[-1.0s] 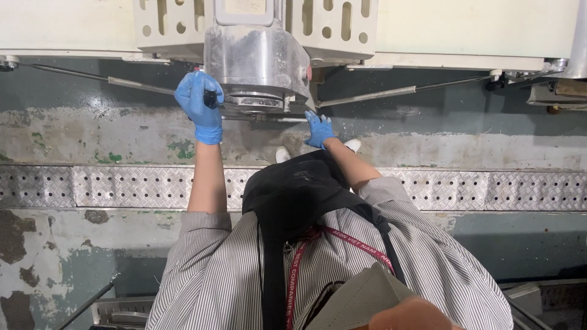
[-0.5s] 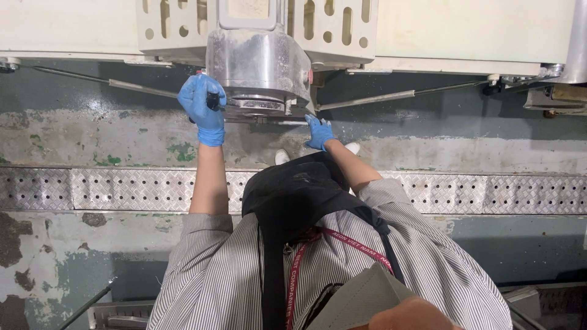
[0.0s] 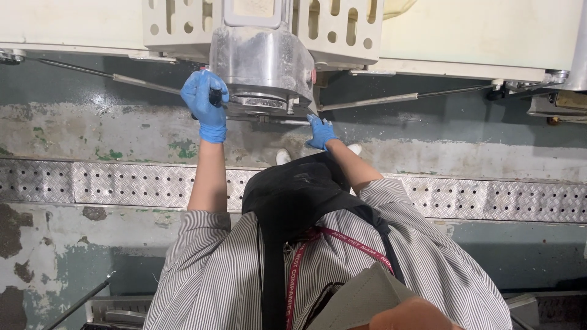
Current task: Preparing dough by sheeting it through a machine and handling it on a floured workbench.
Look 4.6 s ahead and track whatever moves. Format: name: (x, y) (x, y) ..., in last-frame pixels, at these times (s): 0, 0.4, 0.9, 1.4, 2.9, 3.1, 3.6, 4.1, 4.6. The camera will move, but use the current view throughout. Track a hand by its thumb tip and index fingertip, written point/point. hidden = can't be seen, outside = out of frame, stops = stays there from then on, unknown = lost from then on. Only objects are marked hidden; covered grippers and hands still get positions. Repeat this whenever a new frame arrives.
adjustment lever with black ball knob: (216, 97) (229, 99) (239, 97) (240, 98) (253, 100) (261, 100) stops
metal control bar with black end knobs: (265, 120) (264, 121) (267, 121) (268, 121) (268, 121) (268, 121) (273, 112) stops
left hand: (205, 73)/(214, 87) (224, 72)/(230, 88) (260, 105)/(266, 82) (271, 95)/(283, 80) (280, 90)/(286, 78) (286, 103)/(294, 79) stops
right hand: (305, 143)/(308, 114) (308, 132)/(313, 120) (314, 122)/(314, 123) (316, 121)/(317, 118) (309, 142)/(313, 113) (314, 140)/(312, 116) (316, 44)/(310, 10) outside (348, 31)/(375, 11)

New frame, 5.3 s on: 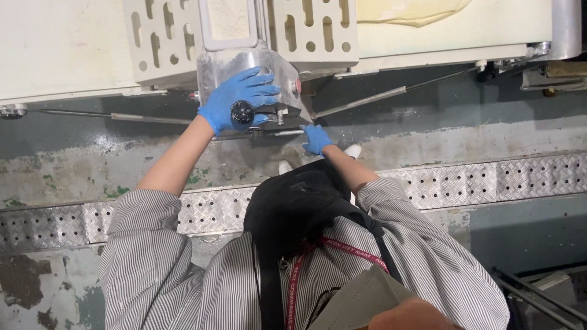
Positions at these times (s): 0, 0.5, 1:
adjustment lever with black ball knob: (242, 113) (254, 108) (254, 106)
left hand: (268, 118)/(276, 99) (275, 107)/(276, 92) (278, 109)/(279, 97)
right hand: (302, 145)/(302, 124) (307, 134)/(311, 128) (307, 132)/(311, 128)

